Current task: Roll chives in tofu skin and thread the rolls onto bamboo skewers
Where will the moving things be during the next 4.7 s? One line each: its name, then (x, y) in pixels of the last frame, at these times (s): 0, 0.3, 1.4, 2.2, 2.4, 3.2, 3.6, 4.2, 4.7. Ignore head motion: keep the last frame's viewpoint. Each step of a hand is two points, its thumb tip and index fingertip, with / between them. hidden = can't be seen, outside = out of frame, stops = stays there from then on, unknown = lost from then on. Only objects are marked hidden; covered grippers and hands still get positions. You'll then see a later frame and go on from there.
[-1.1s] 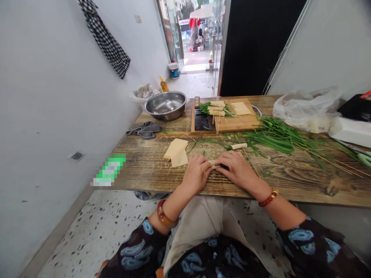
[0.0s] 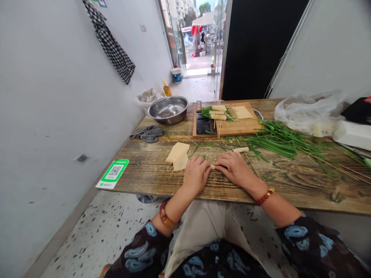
tofu skin chive roll: (213, 166) (213, 166) (213, 166) (218, 177) (227, 180) (234, 157) (231, 140) (229, 140) (233, 141)
tofu skin chive roll: (241, 150) (241, 150) (241, 150) (241, 150) (241, 150) (241, 150) (241, 150) (248, 155) (245, 161)
bamboo skewer: (252, 167) (252, 167) (252, 167) (252, 167) (252, 167) (252, 167) (252, 167) (274, 191) (269, 189)
left hand: (211, 167)/(209, 169) (211, 167)/(209, 170) (211, 169)/(211, 169) (222, 162)/(221, 169) (234, 175)/(228, 178) (239, 159)/(239, 158) (233, 141)/(233, 140) (230, 142)/(231, 141) (236, 143)/(235, 142)
right hand: (216, 167)/(216, 168) (216, 167)/(215, 168) (218, 168)/(218, 171) (232, 179)/(224, 172) (234, 180)/(223, 172) (241, 158)/(240, 155) (256, 151)/(254, 153) (256, 162)/(254, 162) (254, 168)/(247, 166)

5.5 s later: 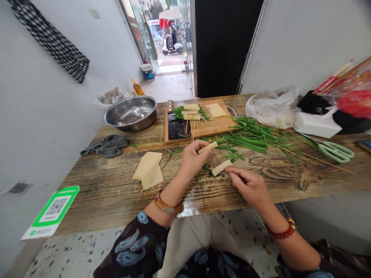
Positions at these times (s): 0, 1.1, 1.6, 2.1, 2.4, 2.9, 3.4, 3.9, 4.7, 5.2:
tofu skin chive roll: (208, 148) (210, 149) (210, 150) (220, 158) (223, 158) (222, 157) (214, 149) stops
tofu skin chive roll: (221, 168) (222, 167) (222, 168) (225, 164) (226, 164) (225, 164) (218, 152) stops
bamboo skewer: (246, 195) (248, 195) (249, 197) (251, 195) (252, 195) (250, 199) (237, 176) (244, 176) stops
left hand: (211, 150)/(210, 149) (212, 154)/(212, 151) (212, 154)/(213, 152) (222, 162)/(223, 160) (225, 161)/(224, 158) (225, 161)/(225, 161) (215, 156)/(216, 150) (209, 154)/(212, 150) (151, 179)/(152, 169) (151, 181)/(151, 170)
right hand: (232, 175)/(225, 171) (232, 174)/(225, 171) (232, 174)/(225, 172) (232, 172)/(226, 169) (234, 171)/(228, 168) (233, 171)/(227, 168) (227, 159)/(221, 159) (242, 163)/(234, 162) (241, 139)/(236, 137) (213, 117)/(212, 114)

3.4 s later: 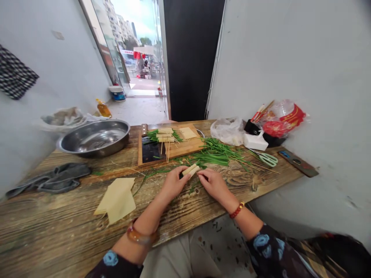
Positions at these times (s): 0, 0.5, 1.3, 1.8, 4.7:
left hand: (190, 175)/(191, 170) (185, 173)/(187, 170) (122, 210)/(124, 199) (122, 213)/(124, 199) outside
right hand: (201, 176)/(196, 177) (212, 178)/(207, 178) (210, 158)/(207, 156) (187, 140)/(187, 138) unknown

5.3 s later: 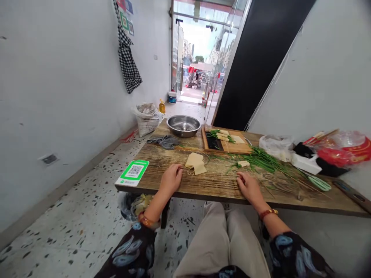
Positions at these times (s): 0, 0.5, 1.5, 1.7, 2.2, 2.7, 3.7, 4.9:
square tofu skin sheet: (238, 139) (238, 139) (238, 139) (238, 139) (238, 139) (236, 137) (232, 174) (235, 169)
left hand: (181, 170)/(184, 168) (179, 170)/(181, 168) (181, 170)/(180, 166) (184, 170)/(180, 165) (202, 167)/(203, 157) (190, 160)/(195, 153) (207, 174)/(209, 168) (231, 179)/(233, 175)
right hand: (239, 179)/(236, 175) (236, 177)/(234, 176) (234, 176)/(231, 174) (234, 176)/(231, 173) (248, 159)/(243, 158) (238, 140)/(238, 140) (243, 185)/(235, 182) (257, 171)/(251, 166)

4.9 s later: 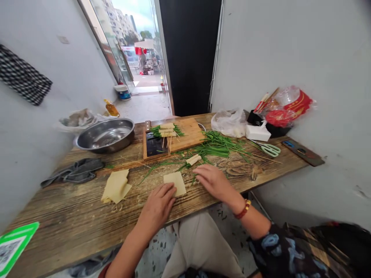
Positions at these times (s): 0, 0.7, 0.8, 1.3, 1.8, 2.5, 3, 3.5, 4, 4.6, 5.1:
bunch of chives: hidden (223, 148) (223, 149) (211, 150) (165, 185) (161, 199) (160, 205) (159, 203) (174, 213) (181, 195) (173, 162)
left hand: (173, 199)/(177, 191) (172, 201)/(177, 192) (171, 201)/(176, 192) (169, 197)/(173, 190) (166, 194)/(175, 185) (163, 206)/(168, 209) (165, 206)/(171, 202) (166, 199)/(170, 195) (185, 208)/(185, 217) (184, 199)/(186, 198) (178, 163)/(177, 171)
right hand: (198, 177)/(193, 173) (223, 156)/(223, 157) (224, 154)/(224, 154) (216, 157)/(216, 161) (172, 202)/(171, 201) (174, 198)/(158, 183) (170, 199)/(160, 199) (167, 207)/(155, 194) (175, 208)/(171, 206) (180, 189)/(174, 194) (222, 137)/(219, 138)

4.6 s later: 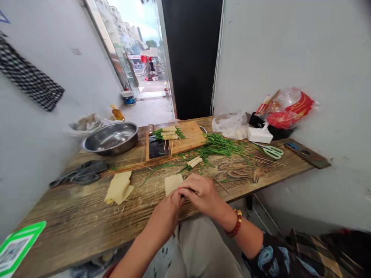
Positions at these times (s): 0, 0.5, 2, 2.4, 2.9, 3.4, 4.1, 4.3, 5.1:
bunch of chives: (181, 197) (174, 164) (169, 164) (169, 164) (165, 167) (160, 163) (162, 169) (160, 167) (163, 168)
small bunch of chives: hidden (219, 141) (228, 129) (211, 138) (168, 168) (162, 163) (163, 172) (161, 170) (164, 169)
left hand: (184, 201)/(187, 200) (178, 165)/(178, 173) (172, 165)/(173, 173) (171, 165)/(174, 172) (165, 164)/(171, 163) (162, 164)/(168, 164) (165, 165)/(168, 169) (164, 163)/(167, 167) (165, 166)/(169, 170)
right hand: (180, 191)/(174, 195) (223, 140)/(221, 141) (230, 125)/(231, 130) (213, 133)/(214, 141) (171, 166)/(170, 164) (163, 174)/(160, 167) (175, 176)/(167, 167) (179, 184)/(172, 184) (168, 171)/(170, 173)

